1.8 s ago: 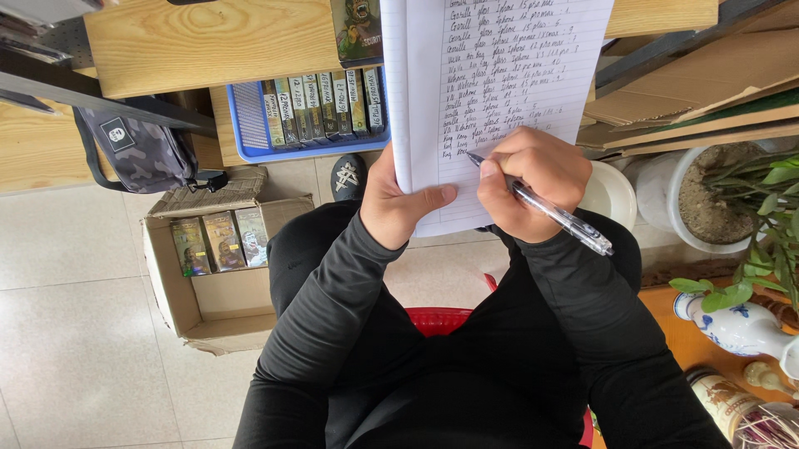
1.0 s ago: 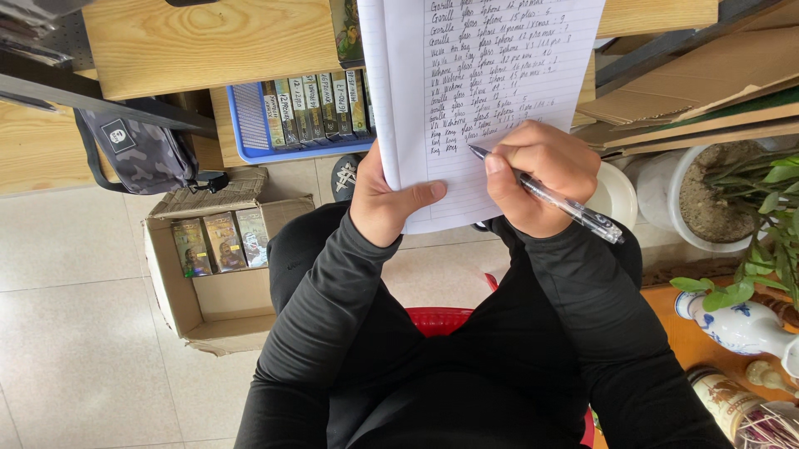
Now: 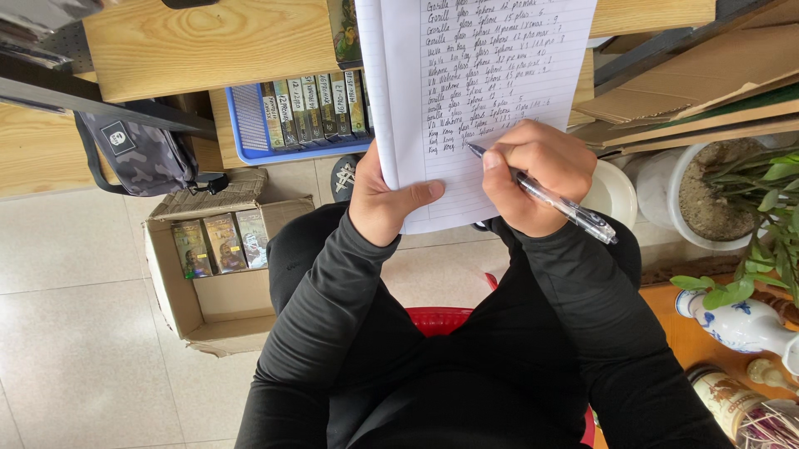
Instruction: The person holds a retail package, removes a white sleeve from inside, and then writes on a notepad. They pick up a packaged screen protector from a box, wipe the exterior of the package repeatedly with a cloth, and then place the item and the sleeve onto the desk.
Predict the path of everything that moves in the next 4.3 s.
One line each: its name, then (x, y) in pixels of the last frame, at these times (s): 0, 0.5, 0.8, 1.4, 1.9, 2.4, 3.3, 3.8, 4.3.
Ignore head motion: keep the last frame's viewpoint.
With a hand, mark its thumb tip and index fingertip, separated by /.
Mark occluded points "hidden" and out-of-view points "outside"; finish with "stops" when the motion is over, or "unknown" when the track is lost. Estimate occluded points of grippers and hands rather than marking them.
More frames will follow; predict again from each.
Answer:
white lined notepad: (472, 85) (473, 83) (472, 83) (470, 79) (495, 80) (532, 92) (470, 75) stops
clear and black pen: (541, 193) (544, 193) (551, 190) (582, 167) (660, 161) (616, 185) (563, 183) stops
left hand: (445, 183)/(425, 129) (445, 185)/(425, 128) (446, 183)/(426, 126) (444, 180)/(424, 125) (455, 177)/(444, 117) (480, 192)/(471, 137) (443, 178)/(421, 122) stops
right hand: (489, 141)/(502, 173) (493, 139)/(510, 176) (496, 139)/(514, 173) (521, 127)/(526, 153) (599, 121)/(607, 141) (559, 150)/(566, 162) (506, 132)/(520, 161) stops

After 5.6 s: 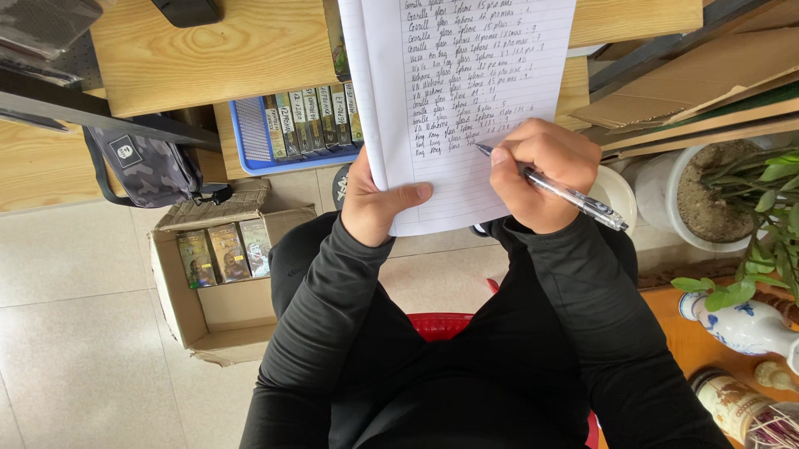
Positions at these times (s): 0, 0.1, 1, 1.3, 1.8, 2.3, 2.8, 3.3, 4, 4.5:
white lined notepad: (457, 87) (457, 87) (456, 88) (453, 85) (489, 106) (475, 88) (445, 75) (443, 78) stops
clear and black pen: (551, 186) (555, 184) (555, 187) (571, 173) (638, 111) (590, 139) (571, 163) (555, 169) (559, 170) (563, 163)
left hand: (435, 184)/(412, 130) (436, 187)/(413, 131) (434, 184)/(411, 129) (432, 183)/(410, 127) (444, 188)/(440, 126) (448, 178)/(432, 128) (427, 168)/(402, 114) (424, 169)/(400, 117) stops
right hand: (491, 137)/(513, 171) (498, 132)/(515, 170) (501, 132)/(521, 174) (516, 123)/(529, 157) (601, 75)/(600, 98) (554, 95)/(551, 112) (515, 122)/(521, 143) (501, 124)/(514, 153) (508, 120)/(521, 156) (510, 115)/(525, 154)

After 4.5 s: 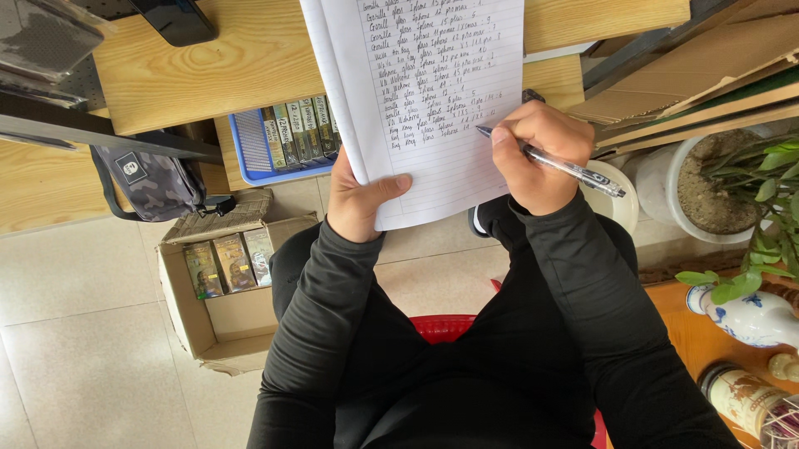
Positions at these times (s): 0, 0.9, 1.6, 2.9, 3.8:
clear and black pen: (549, 161) (550, 162) (558, 160) (571, 156) (562, 155)
right hand: (495, 117)/(512, 153) (500, 117)/(516, 154) (512, 115)/(518, 145) (522, 110)/(526, 142) (513, 114)/(520, 145)

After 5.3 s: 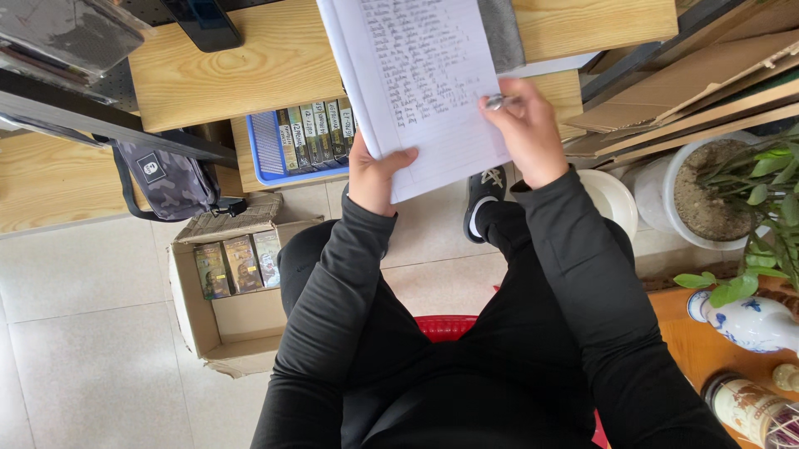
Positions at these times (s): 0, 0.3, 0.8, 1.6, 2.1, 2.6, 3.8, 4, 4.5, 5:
white lined notepad: (422, 77) (441, 81) (595, 12) (565, 21) stops
clear and black pen: (502, 101) (562, 82) (691, 36) (660, 24) (562, 25) stops
gorilla-print screen protector package: hidden (354, 38) (354, 38) (354, 38) (356, 40) (325, 61) (240, 282) (246, 275) (267, 284) (280, 306)
left hand: (414, 152)/(395, 113) (434, 127)/(408, 93) (473, 214)/(477, 181) (452, 195)/(447, 160) (353, 74)/(334, 91) (317, 90)/(313, 95) (228, 302)/(225, 304) (233, 301)/(234, 294) (262, 306)/(257, 299) (279, 316)/(262, 302)
right hand: (480, 102)/(487, 87) (495, 104)/(499, 91) (624, 53)/(638, 47) (657, 42)/(689, 18) (586, 56)/(600, 30) (514, 97)/(517, 88) (499, 158)/(497, 152) (521, 171)/(518, 164) (514, 185)/(513, 181) (513, 184)/(513, 180)

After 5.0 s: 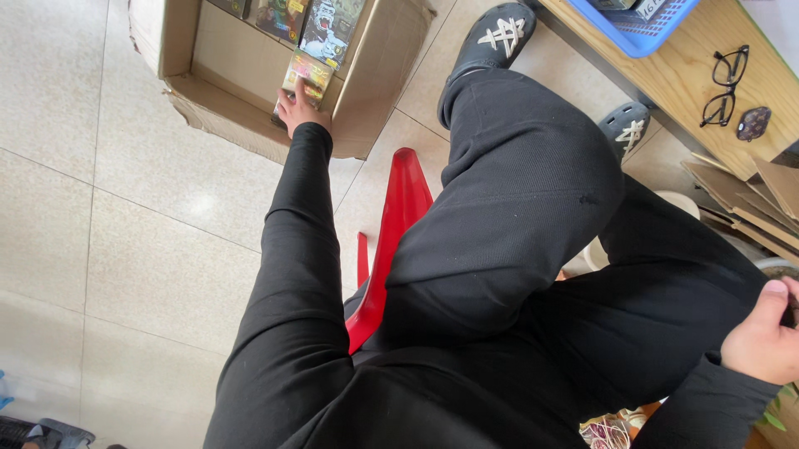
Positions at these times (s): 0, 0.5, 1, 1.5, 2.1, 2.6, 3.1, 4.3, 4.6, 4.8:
gorilla-print screen protector package: (303, 87) (316, 97) (321, 128) stops
dark screen protector package with white label: outside outside outside outside outside outside outside (700, 77) (748, 80) (741, 122)
gray cleaning cloth: outside outside outside outside outside outside (762, 66) (745, 40) (774, 43) outside
left hand: (316, 118)/(305, 83) (356, 92)/(342, 78) (324, 114)/(331, 94) (369, 73)/(364, 51) outside outside outside outside outside outside
right hand: (781, 288)/(781, 281) (772, 306)/(769, 299) (757, 248)/(768, 241) (711, 157)/(710, 169) (534, 266)/(537, 228) (563, 203)/(569, 169) outside/(798, 155) outside outside outside

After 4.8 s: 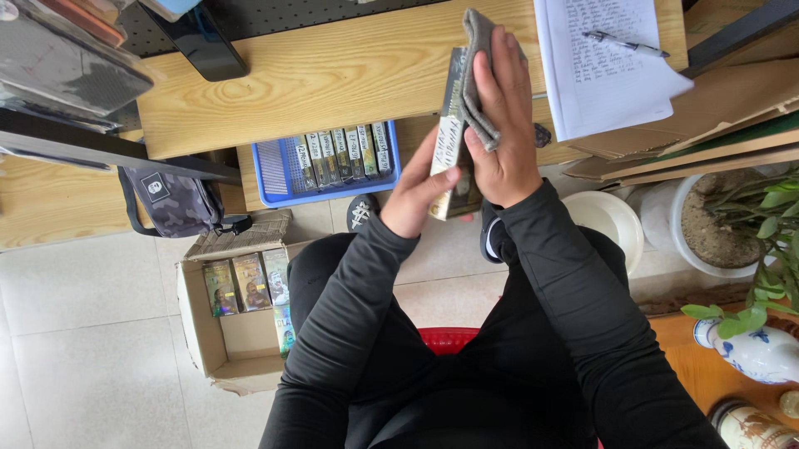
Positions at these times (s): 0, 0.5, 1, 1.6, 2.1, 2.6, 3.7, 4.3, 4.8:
dark screen protector package with white label: (452, 135) (401, 89) (402, 108) (429, 162) (381, 102) (346, 99) (402, 115) (347, 107) (463, 159)
gray cleaning cloth: (478, 77) (413, 148) (492, 105) (436, 99) (391, 158) (440, 146) (421, 142) (391, 181) (485, 92)
left hand: (460, 173)/(457, 115) (374, 118)/(388, 83) (400, 137)/(391, 95) (432, 146)/(448, 113) (361, 120)/(388, 97) (325, 103)/(330, 79) (382, 121)/(411, 101) (290, 108)/(355, 85) (448, 164)/(465, 124)
right hand: (470, 127)/(481, 56) (397, 219)/(373, 164) (549, 92)/(514, 70) (441, 161)/(447, 75) (382, 230)/(371, 166) (482, 124)/(453, 107) (409, 199)/(388, 143) (414, 229)/(364, 204) (502, 167)/(463, 80)

